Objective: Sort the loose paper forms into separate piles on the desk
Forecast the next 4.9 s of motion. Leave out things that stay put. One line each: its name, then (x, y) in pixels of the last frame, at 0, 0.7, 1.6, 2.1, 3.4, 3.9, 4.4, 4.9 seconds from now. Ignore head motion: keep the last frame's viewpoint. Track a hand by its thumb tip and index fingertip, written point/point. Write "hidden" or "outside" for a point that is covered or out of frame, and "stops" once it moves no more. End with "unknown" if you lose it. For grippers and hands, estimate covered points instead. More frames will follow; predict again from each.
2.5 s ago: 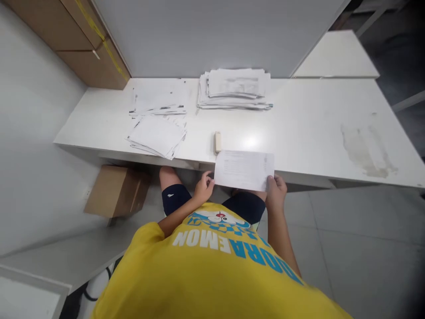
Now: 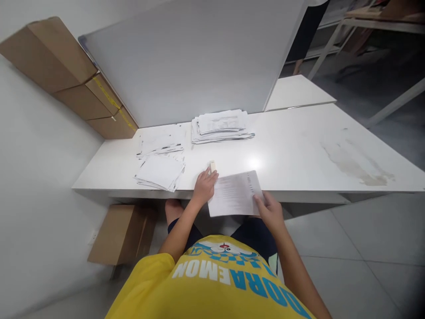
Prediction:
white paper forms with printed text: hidden (239, 152) (223, 126) stops
white paper forms with faint print: (160, 170) (160, 170) (160, 170) (160, 170) (158, 152) (163, 141) stops
left hand: (210, 183)/(219, 175) (216, 173)/(218, 163) (220, 176)/(221, 167) (223, 187)/(225, 172) (149, 146)/(153, 150) (153, 149)/(153, 150) (155, 148)/(154, 149) (154, 149)/(143, 148)

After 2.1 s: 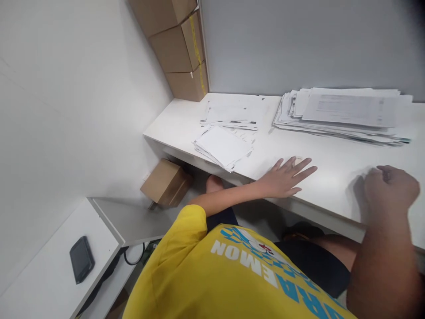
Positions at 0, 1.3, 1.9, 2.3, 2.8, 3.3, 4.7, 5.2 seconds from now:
white paper forms with faint print: (224, 146) (236, 116) (235, 106) (237, 105) (234, 105) hidden (245, 174) (239, 179)
left hand: (300, 187)/(315, 170) (225, 105)/(225, 113) (217, 112)/(217, 114) (220, 112)/(218, 113) (218, 113)/(207, 109) unknown
right hand: (373, 174)/(372, 169) (367, 170)/(362, 166) (365, 165)/(363, 164) (364, 165)/(362, 164) (365, 163)/(362, 161) (365, 161)/(362, 159) (274, 191)/(260, 187) (262, 186)/(256, 185)

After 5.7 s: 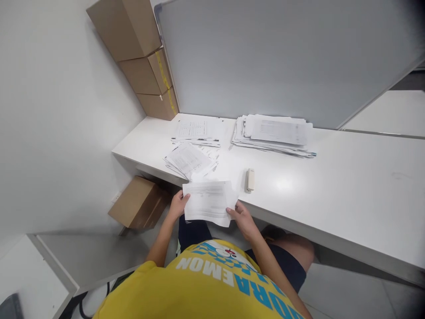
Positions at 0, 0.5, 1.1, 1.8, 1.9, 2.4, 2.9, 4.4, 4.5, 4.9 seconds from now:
white paper forms with faint print: (209, 201) (207, 171) (214, 176) (256, 213) (260, 212) (271, 213) (279, 211) hidden (289, 128) (269, 127)
left hand: (192, 194)/(190, 194) (189, 168)/(189, 167) (189, 170)/(188, 170) (232, 188)/(233, 187) (235, 187)/(235, 185) (242, 185)/(244, 183) (247, 190)/(259, 180) (250, 190)/(258, 172) stops
right hand: (227, 207)/(225, 199) (229, 185)/(229, 184) (228, 185)/(226, 181) (274, 227)/(271, 222) (277, 225)/(275, 220) (288, 227)/(288, 223) (297, 227)/(298, 225) unknown

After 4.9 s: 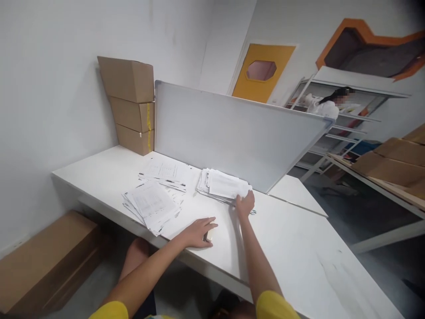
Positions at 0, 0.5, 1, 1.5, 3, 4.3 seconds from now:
left hand: (212, 248)/(218, 226) (215, 251)/(219, 226) (215, 249)/(220, 225) (216, 249)/(221, 225) (218, 244)/(222, 223) (184, 232)/(187, 223)
right hand: (239, 194)/(246, 189) (225, 194)/(223, 189) (232, 197)/(229, 195) (231, 200)/(233, 195) (210, 196)/(212, 190) (235, 223)/(233, 217)

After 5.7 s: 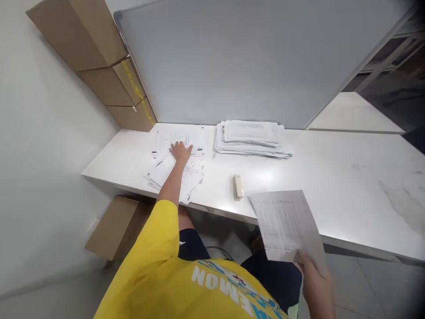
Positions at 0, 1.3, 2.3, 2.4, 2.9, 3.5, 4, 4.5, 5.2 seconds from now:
paper form with printed grids: (180, 138) (259, 189) (314, 207) (316, 207) (287, 221) (260, 221) (277, 220) (274, 219) (309, 152)
left hand: (191, 145)/(182, 143) (261, 217)/(269, 207) (274, 200)/(265, 183) (277, 208)/(273, 195) (251, 214)/(248, 201) (227, 208)/(222, 193) (242, 209)/(245, 192) (239, 205)/(246, 194) (245, 189)/(248, 174)

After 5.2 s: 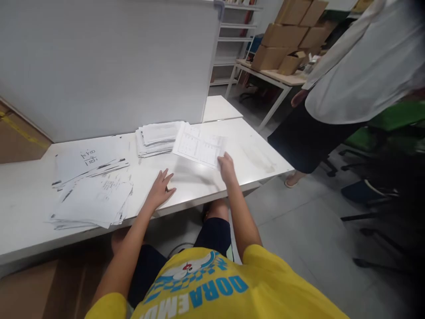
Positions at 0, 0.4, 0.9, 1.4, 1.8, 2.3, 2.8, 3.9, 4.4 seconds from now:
paper form with printed grids: (199, 145) (168, 134) stops
right hand: (218, 158)/(216, 152) (187, 138)/(186, 135) (186, 145)/(186, 145) (181, 153)/(179, 146) (186, 158)/(185, 152) (187, 160)/(185, 157) (188, 160)/(184, 158) stops

